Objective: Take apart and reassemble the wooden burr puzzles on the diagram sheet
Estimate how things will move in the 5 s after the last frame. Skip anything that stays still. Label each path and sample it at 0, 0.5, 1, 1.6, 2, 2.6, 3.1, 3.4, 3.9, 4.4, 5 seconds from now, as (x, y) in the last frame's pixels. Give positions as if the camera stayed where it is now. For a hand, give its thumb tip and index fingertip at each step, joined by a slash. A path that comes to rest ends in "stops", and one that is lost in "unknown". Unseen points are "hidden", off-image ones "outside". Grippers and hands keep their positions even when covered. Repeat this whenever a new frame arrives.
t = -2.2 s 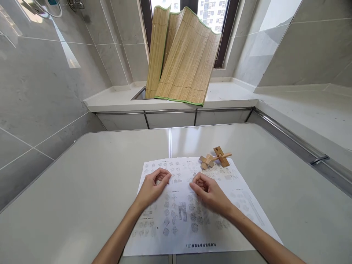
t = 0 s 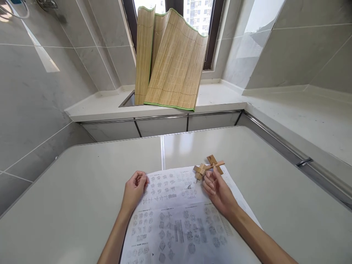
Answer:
flat-slat wooden burr puzzle: (215, 165) (222, 160) (189, 195) (183, 196) (183, 198) (182, 199) (182, 197) (182, 200) (183, 200) (171, 194) (181, 199)
notched wooden slat: hidden hidden hidden hidden hidden hidden hidden hidden (189, 195) (187, 203) (178, 205)
left hand: (147, 174)/(146, 183) (150, 175)/(150, 181) (176, 203)/(186, 185) (178, 213)/(187, 189) (181, 219)/(187, 190) (189, 219)/(181, 187) (190, 219)/(183, 184) (192, 225)/(183, 191) (192, 223)/(182, 189) (159, 198)/(182, 192) (177, 214)/(185, 190)
right hand: (213, 166)/(210, 179) (218, 165)/(213, 174) (189, 209)/(191, 221) (186, 210)/(190, 226) (191, 199)/(199, 221) (190, 196)/(188, 195) (189, 194)/(188, 196) (189, 195)/(187, 195) (198, 188)/(195, 187) (188, 199)/(189, 199) (192, 206)/(190, 189)

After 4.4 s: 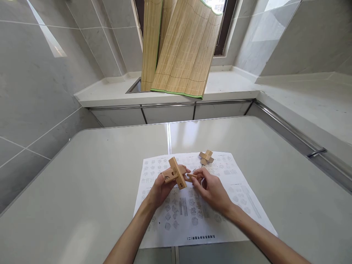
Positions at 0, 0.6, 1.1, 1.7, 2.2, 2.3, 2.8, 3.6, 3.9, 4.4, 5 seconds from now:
flat-slat wooden burr puzzle: (175, 173) (184, 178) (189, 184) (191, 179) (191, 176) (192, 175) (192, 176) hidden hidden hidden hidden
notched wooden slat: (192, 176) (185, 175) (176, 174) (176, 174) (176, 174) (176, 174) (176, 174) (176, 174) (176, 174) (176, 174) (180, 184)
notched wooden slat marked 3: hidden hidden hidden hidden hidden hidden hidden (179, 180) (177, 192) (175, 185) (178, 189)
wooden slat with oval slot: hidden hidden hidden hidden hidden hidden hidden (195, 172) (195, 172) (188, 172) (187, 176)
left hand: (165, 173)/(186, 171) (181, 187)/(189, 170) (192, 206)/(195, 177) (191, 196)/(195, 173) (187, 176)/(195, 186) (186, 176)/(196, 185) (189, 180)/(187, 188) (181, 178)/(175, 188) (180, 176)/(174, 189) (172, 170)/(167, 178) (191, 194)/(184, 166)
right hand: (191, 178)/(192, 178) (195, 184)/(194, 168) (190, 188)/(184, 174) (194, 180)/(189, 171) (196, 177)/(191, 170) (196, 177)/(190, 170) (197, 176)/(192, 168) (196, 174)/(193, 165) (196, 174)/(193, 167) (194, 174)/(191, 171) (192, 179)/(189, 173)

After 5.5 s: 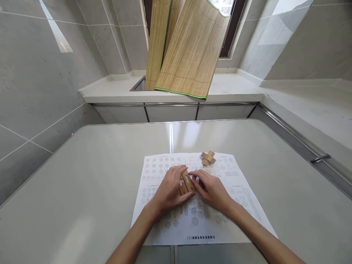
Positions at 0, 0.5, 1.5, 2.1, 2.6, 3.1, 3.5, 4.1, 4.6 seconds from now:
small chunky wooden burr puzzle: (208, 158) (208, 158) (208, 158) (208, 158) (208, 158) (192, 169) (187, 175) (189, 179) (188, 176)
notched wooden slat: (184, 183) (156, 165) (153, 165) stops
notched wooden slat marked 3: (181, 188) (168, 181) (147, 170) stops
wooden slat with oval slot: (189, 180) (161, 161) stops
left hand: (192, 192)/(190, 168) (167, 167)/(160, 155) (189, 187)/(196, 176) (186, 183)/(192, 175) (186, 181)/(192, 178) (192, 178)/(187, 168) (191, 182)/(189, 165) (196, 195)/(189, 165) (194, 190)/(185, 164)
right hand: (194, 180)/(188, 176) (194, 180)/(189, 175) (194, 179)/(191, 181) (202, 170)/(203, 166) (207, 162)/(209, 160) (199, 174)/(202, 172) (193, 183)/(195, 177) (190, 185)/(194, 188) (187, 187)/(187, 177)

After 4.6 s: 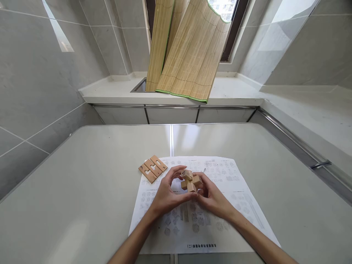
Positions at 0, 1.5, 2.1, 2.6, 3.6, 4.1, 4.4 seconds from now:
small chunky wooden burr puzzle: (190, 181) (190, 179) (192, 180) (192, 186) (177, 200) (135, 195) (138, 194)
left hand: (196, 196)/(187, 168) (194, 187)/(184, 166) (185, 184)/(180, 165) (190, 199)/(189, 173) (183, 202)/(179, 181) (147, 192)/(136, 180) (148, 191)/(137, 177)
right hand: (189, 192)/(189, 181) (193, 184)/(190, 174) (204, 175)/(209, 181) (202, 190)/(206, 194) (200, 182)/(204, 191) stops

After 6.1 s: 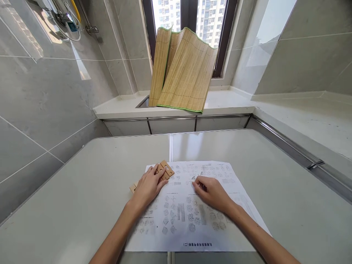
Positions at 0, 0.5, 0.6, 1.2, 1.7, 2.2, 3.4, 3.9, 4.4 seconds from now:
notched wooden slat: (163, 172) (183, 179) (183, 180) (182, 176) stops
notched wooden slat marked 3: (166, 180) (178, 183) (179, 182) (175, 180) (175, 178) (184, 177) (186, 178) stops
wooden slat with oval slot: (167, 168) (192, 175) (192, 176) (191, 175) (194, 173) (193, 170) (191, 172) (190, 175) (189, 176)
left hand: (166, 180)/(167, 169) (186, 194)/(186, 170) (185, 194)/(183, 170) (176, 185)/(176, 173) (173, 183)/(172, 186) (183, 180)/(182, 190) stops
right hand: (194, 183)/(200, 192) (194, 186)/(191, 176) (193, 188)/(189, 174) (194, 181)/(193, 175) (197, 178)/(198, 177) (196, 175)/(191, 170) (195, 178)/(185, 167) (195, 181)/(187, 168) (193, 183)/(185, 169)

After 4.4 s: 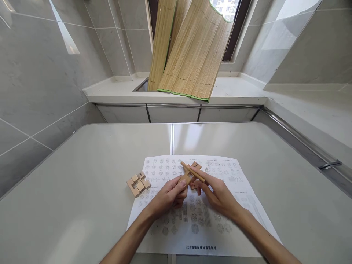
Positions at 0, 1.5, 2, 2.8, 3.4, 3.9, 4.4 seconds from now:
notched wooden slat: (193, 186) hidden hidden hidden (194, 179) (199, 176) (210, 175)
notched wooden slat marked 3: (191, 173) (192, 169) (193, 169) (191, 167) (180, 160) (182, 163) (179, 162)
wooden slat with oval slot: (193, 172) (190, 177) (190, 177) (190, 176) (181, 169) stops
left hand: (189, 180)/(185, 190) (191, 178)/(193, 188) (190, 178)/(194, 187) (189, 176)/(191, 186) (185, 171)/(189, 184) (189, 175)/(192, 181) (187, 175)/(193, 176)
right hand: (199, 181)/(190, 165) (199, 184)/(192, 176) (200, 184)/(192, 176) (198, 183)/(191, 175) (197, 184)/(192, 172) (197, 176)/(197, 178) (212, 163)/(207, 166)

